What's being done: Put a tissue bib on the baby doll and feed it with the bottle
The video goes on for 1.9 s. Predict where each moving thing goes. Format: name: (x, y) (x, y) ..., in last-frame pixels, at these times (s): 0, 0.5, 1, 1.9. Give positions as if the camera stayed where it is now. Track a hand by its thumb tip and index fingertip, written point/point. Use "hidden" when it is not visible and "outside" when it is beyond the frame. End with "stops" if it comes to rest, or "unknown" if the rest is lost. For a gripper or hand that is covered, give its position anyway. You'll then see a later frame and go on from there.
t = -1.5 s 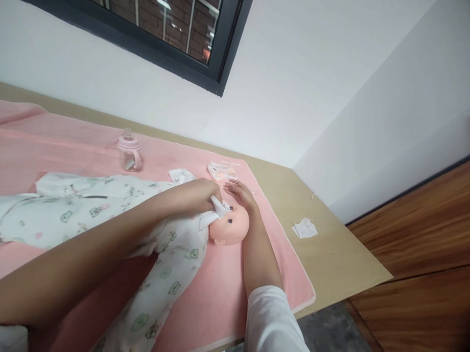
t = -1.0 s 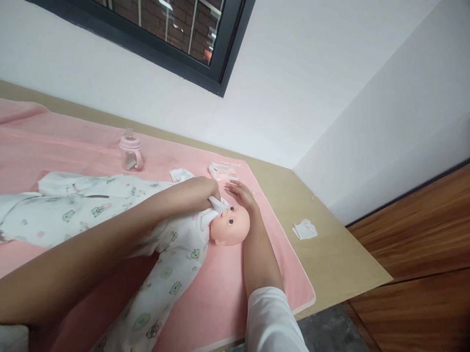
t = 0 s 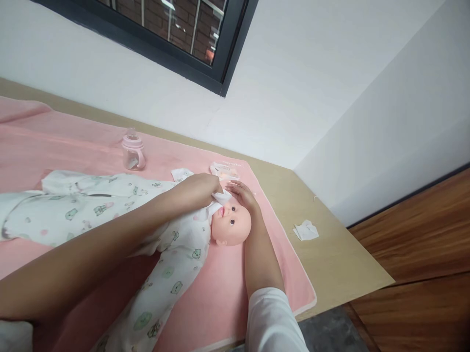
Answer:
white tissue: (222, 197) (223, 197) (223, 207) (221, 197)
left hand: (209, 200)/(210, 199) (212, 201)/(210, 202) (208, 213)/(205, 210) (209, 200)/(209, 205)

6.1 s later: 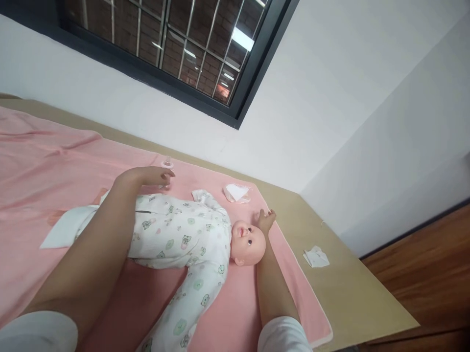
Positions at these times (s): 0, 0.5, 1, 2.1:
baby bottle with pink handles: (167, 173) (161, 175) hidden (204, 178)
clear bottle cap: hidden (260, 216) (260, 216) (268, 181)
right hand: (263, 210)/(271, 209) (258, 216)/(268, 211) (259, 214)/(267, 211) (269, 183)/(273, 170)

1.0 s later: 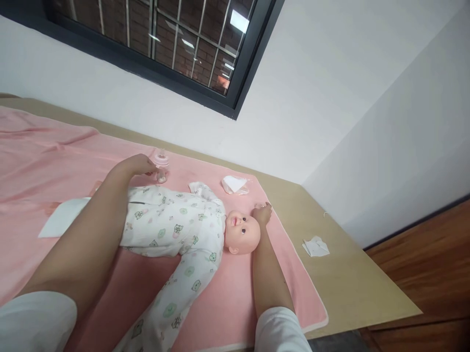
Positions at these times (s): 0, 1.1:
clear bottle cap: (259, 207) (261, 169)
right hand: (258, 206)/(267, 202) (261, 171)/(267, 158)

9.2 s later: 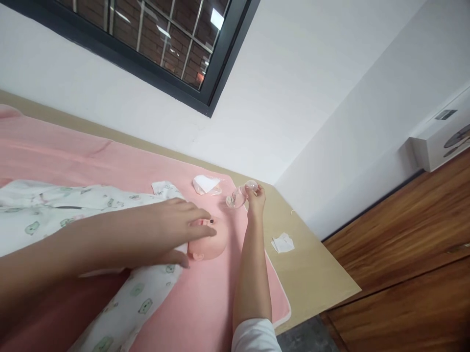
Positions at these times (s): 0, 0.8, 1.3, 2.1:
baby bottle with pink handles: (238, 198) (194, 183) (187, 186) (187, 186)
clear bottle cap: (251, 188) (208, 173) (207, 182) (208, 184)
right hand: (248, 185)/(255, 182) (198, 179)/(212, 159) (189, 189)/(204, 165) (191, 191)/(206, 169)

